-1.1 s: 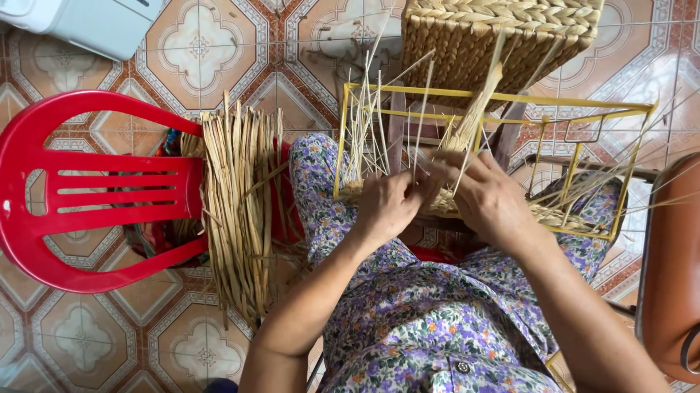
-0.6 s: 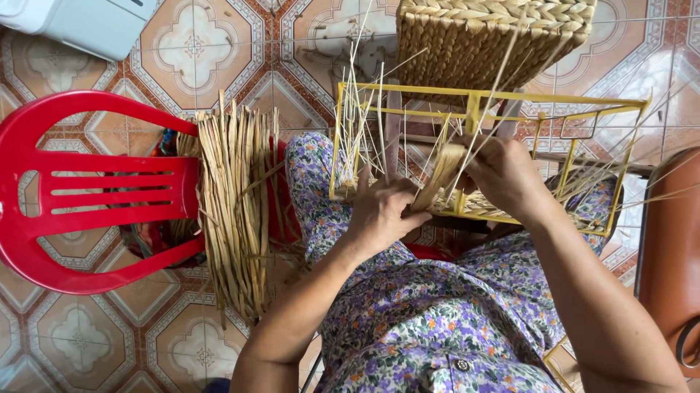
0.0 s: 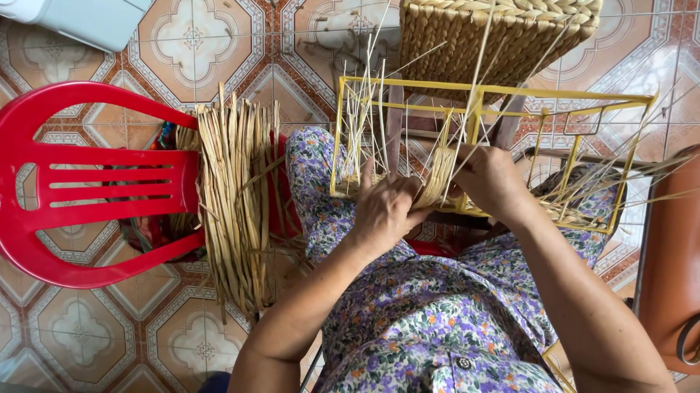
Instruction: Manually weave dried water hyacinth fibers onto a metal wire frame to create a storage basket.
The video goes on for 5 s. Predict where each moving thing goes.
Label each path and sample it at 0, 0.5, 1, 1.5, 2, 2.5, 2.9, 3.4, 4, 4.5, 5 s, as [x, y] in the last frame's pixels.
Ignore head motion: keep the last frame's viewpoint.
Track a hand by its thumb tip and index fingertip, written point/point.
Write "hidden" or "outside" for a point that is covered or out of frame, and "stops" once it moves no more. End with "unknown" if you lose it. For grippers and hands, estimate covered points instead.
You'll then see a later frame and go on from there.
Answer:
flat dried water hyacinth strand: [441, 171] [433, 186] [443, 185] [466, 263] [468, 263] [455, 225] [466, 174] [447, 162] [447, 173] [439, 191] [437, 198]
left hand: [432, 212]/[417, 182] [418, 209]/[412, 205] [428, 203]/[416, 204] [432, 206]/[416, 207] [425, 209]/[427, 208] [433, 215]/[425, 203] [432, 192]/[422, 193] [433, 215]/[422, 196] [434, 216]/[419, 186] [429, 213]/[417, 202] [434, 203]/[422, 197]
right hand: [451, 171]/[450, 175] [441, 198]/[443, 187] [433, 226]/[428, 228] [504, 303]/[512, 310] [462, 275]/[452, 258] [459, 231]/[457, 202] [454, 228]/[445, 228] [457, 148]/[457, 131] [455, 170]/[448, 161] [452, 192]/[446, 178] [438, 230]/[429, 246]

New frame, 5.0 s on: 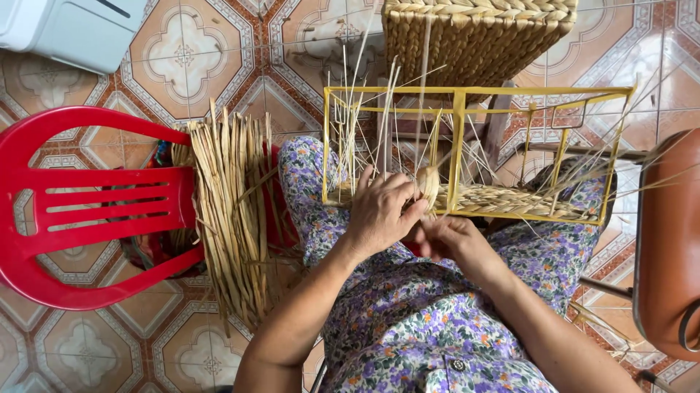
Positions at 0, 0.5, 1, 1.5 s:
flat dried water hyacinth strand: [428, 196] [431, 251] [429, 266] [427, 183]
left hand: [425, 202]/[413, 197] [428, 199]/[412, 198] [410, 215]/[402, 192] [422, 195]/[422, 191]
right hand: [431, 228]/[423, 245] [429, 238]/[434, 258] [424, 257]/[419, 279] [454, 213]/[445, 203]

